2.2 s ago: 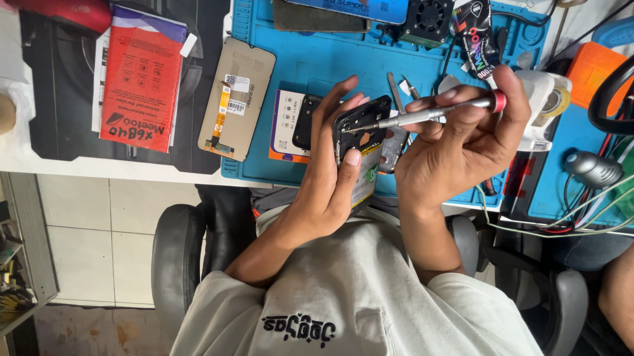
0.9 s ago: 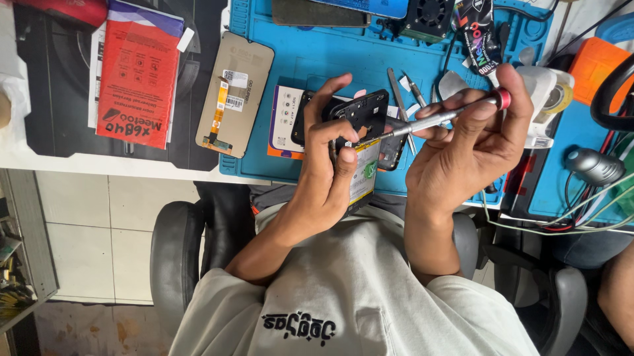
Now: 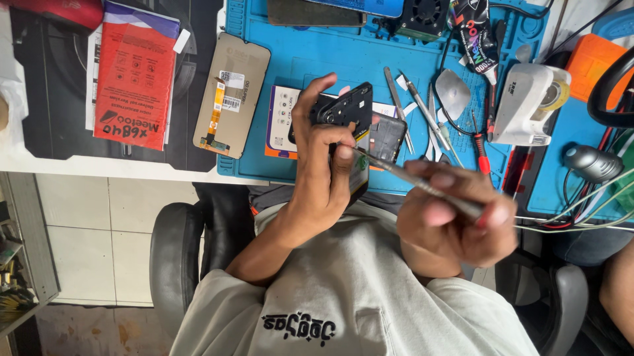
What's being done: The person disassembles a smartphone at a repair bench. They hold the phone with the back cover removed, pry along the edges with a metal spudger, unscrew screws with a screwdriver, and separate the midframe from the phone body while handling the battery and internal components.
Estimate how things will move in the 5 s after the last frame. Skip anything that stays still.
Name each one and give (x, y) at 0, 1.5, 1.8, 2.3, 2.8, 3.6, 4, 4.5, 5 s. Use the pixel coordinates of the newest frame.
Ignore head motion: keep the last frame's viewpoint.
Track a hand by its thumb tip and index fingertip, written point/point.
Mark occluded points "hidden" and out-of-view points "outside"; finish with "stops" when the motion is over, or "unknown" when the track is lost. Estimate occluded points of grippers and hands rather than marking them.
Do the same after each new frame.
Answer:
opened smartphone with exposed battery: (352, 148) (351, 149) (349, 156) (289, 142) (344, 197) (320, 140) (277, 117) (305, 123) (361, 184)
silver screwdriver with red cap: (421, 184) (437, 156) (491, 134) (401, 135) (407, 153) (389, 148) (384, 140) (395, 127) (489, 204)
black plastic midframe cover: (349, 109) (346, 111) (347, 119) (280, 100) (355, 150) (316, 101) (253, 83) (274, 104) (354, 148)
left hand: (347, 137)/(351, 136) (352, 143)/(349, 133) (343, 148)/(323, 95) (239, 108)/(275, 71) (344, 170)/(367, 119) (324, 121)/(317, 71) (252, 98)/(227, 63) (242, 135)/(240, 77) (357, 159)/(378, 114)
right hand: (433, 218)/(507, 210) (447, 164)/(538, 140) (498, 130)/(594, 118) (407, 130)/(438, 133) (385, 145)/(398, 141) (377, 153)/(392, 131) (372, 141)/(373, 128) (388, 128)/(387, 109) (469, 211)/(486, 182)

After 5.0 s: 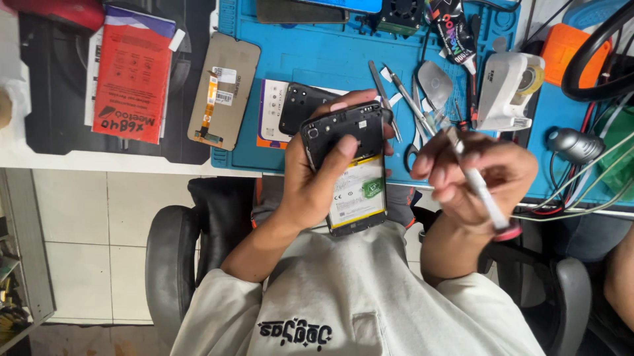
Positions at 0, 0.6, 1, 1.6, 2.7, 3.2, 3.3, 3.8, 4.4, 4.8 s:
opened smartphone with exposed battery: (350, 168) (370, 150) (362, 148) (366, 143) (359, 156) (358, 156) (358, 156) (360, 152) (367, 152) (369, 149)
silver screwdriver with red cap: (474, 178) (458, 168) (450, 166) (462, 163) hidden (452, 80) (454, 79) (492, 90) (480, 97) (474, 102)
black plastic midframe cover: (342, 133) (361, 142) (354, 141) (360, 137) (362, 115) (361, 114) (360, 115) (362, 117) (368, 120) (370, 119)
left hand: (345, 141)/(364, 102) (379, 138)/(380, 103) (374, 137)/(375, 102) (380, 130)/(382, 96) (342, 97)/(391, 84) (345, 101)/(392, 85) (346, 102)/(392, 86) (367, 127)/(390, 86) (375, 134)/(386, 100) (378, 132)/(390, 95)
right hand: (454, 187)/(469, 157) (434, 160)/(448, 149) (425, 159)/(438, 146) (422, 145)/(435, 137) (408, 116)/(439, 45) (466, 93)/(484, 38) (458, 95)/(491, 36) (470, 96)/(628, 30) (470, 106)/(617, 47) (461, 118)/(603, 64)

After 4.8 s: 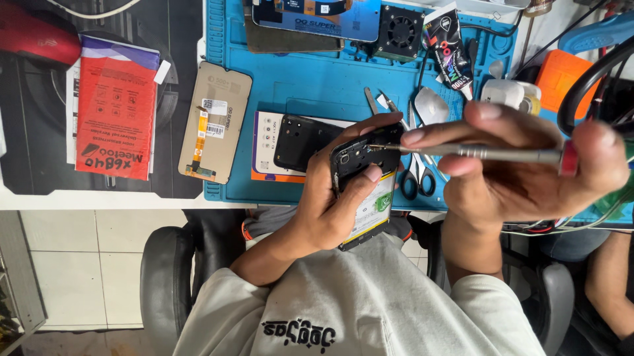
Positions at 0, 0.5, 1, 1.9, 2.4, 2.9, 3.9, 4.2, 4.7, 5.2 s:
opened smartphone with exposed battery: (367, 184) (365, 182) (364, 183) (355, 181) (304, 166) (238, 160) (350, 188) (348, 186) (350, 187) (353, 189)
silver screwdriver with red cap: (474, 151) (427, 181) (440, 172) (441, 141) (455, 95) (370, 149) hidden hidden hidden hidden
black plastic midframe cover: (367, 153) (364, 148) (364, 151) (354, 145) (293, 132) (212, 130) (358, 158) (354, 150) (355, 146) (377, 146)
left hand: (375, 167)/(387, 129) (373, 163)/(386, 121) (373, 166)/(388, 122) (311, 143)/(370, 115) (237, 131)/(311, 98) (145, 142)/(217, 89) (302, 132)/(363, 116) (299, 127)/(366, 120) (294, 123)/(367, 118) (304, 127)/(374, 118)
right hand: (460, 161)/(607, 137) (430, 208)/(479, 201) (451, 223)/(503, 174) (413, 153)/(554, 104) (429, 97)/(528, 50) (349, 151)/(369, 141) (376, 183)/(386, 147) (376, 159)/(377, 140) (382, 162)/(383, 153) (404, 159)/(412, 151)

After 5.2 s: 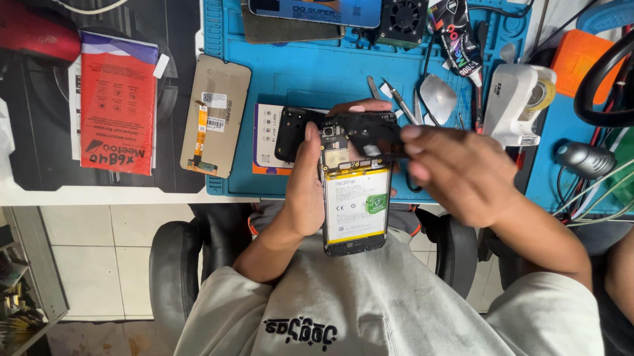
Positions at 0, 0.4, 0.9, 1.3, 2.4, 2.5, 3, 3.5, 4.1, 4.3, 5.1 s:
opened smartphone with exposed battery: (356, 182) (355, 196) (362, 223) (365, 214) (365, 242) (363, 242) (358, 238) (352, 217) (341, 204) (343, 202) (342, 198)
black plastic midframe cover: (376, 135) (335, 106) (306, 140) stops
left hand: (305, 118)/(377, 107) (374, 177)/(385, 137) (379, 210)/(391, 168) (385, 213)/(383, 175) (392, 223)/(390, 197) (389, 224)/(386, 197) (386, 228)/(382, 197) (365, 233)/(358, 174) (369, 192)/(363, 174) (365, 187)/(357, 169) (366, 185)/(357, 167)
right hand: (409, 150)/(418, 141) (380, 116)/(379, 108) (350, 128)/(344, 117) (412, 189)/(435, 182) (405, 200)/(415, 201) (405, 200)/(413, 203) (396, 201)/(410, 207) (393, 198)/(400, 203) (382, 203)/(393, 202) (398, 201)/(401, 188) (378, 193)/(397, 177)

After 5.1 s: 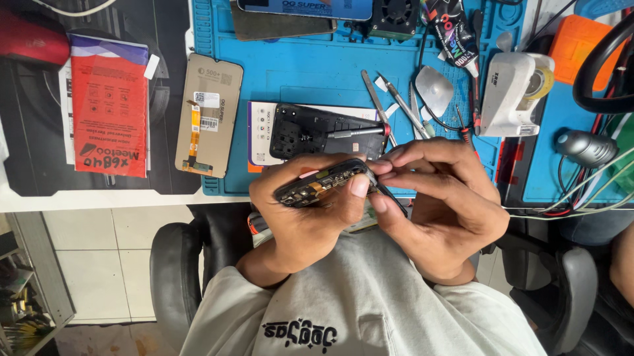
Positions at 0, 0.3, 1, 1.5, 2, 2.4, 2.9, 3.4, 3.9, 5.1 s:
opened smartphone with exposed battery: (339, 195) (338, 195) (340, 197) (350, 196) (347, 196) (350, 197) (353, 198) stops
left hand: (363, 181)/(353, 163) (365, 180)/(353, 161) (367, 180)/(358, 165) (377, 185)/(364, 155) (378, 185)/(363, 156) (378, 185)/(364, 158) (384, 187)/(370, 161) (381, 185)/(369, 158) (384, 189)/(371, 159) (384, 189)/(372, 162)
right hand: (375, 188)/(393, 172) (369, 183)/(389, 172) (383, 182)/(399, 160) (392, 181)/(401, 162) (397, 182)/(395, 163) (394, 181)/(398, 163) (395, 187)/(407, 171) (401, 190)/(401, 165) (402, 183)/(405, 167) (401, 185)/(406, 170)

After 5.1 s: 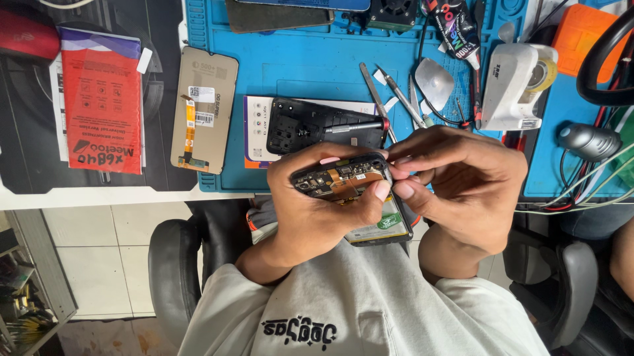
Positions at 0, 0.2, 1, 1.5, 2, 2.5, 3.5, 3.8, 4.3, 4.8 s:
opened smartphone with exposed battery: (354, 196) (354, 196) (353, 193) (356, 196) (359, 197) (355, 192) (348, 186) (350, 185) (361, 191) (367, 184)
left hand: (383, 185)/(370, 157) (383, 184)/(370, 156) (387, 185)/(373, 159) (397, 190)/(378, 162) (401, 193)/(386, 162) (391, 185)/(384, 166) (359, 169)/(357, 155) (359, 166)/(358, 146) (367, 167)/(365, 148) (366, 174)/(353, 158)
right hand: (400, 180)/(405, 165) (402, 182)/(410, 162) (405, 179)/(404, 154) (400, 165)/(413, 153) (398, 183)/(419, 160) (394, 183)/(415, 159) (376, 180)/(393, 171) (379, 178)/(395, 169) (384, 182)/(398, 175) (384, 189)/(398, 178)

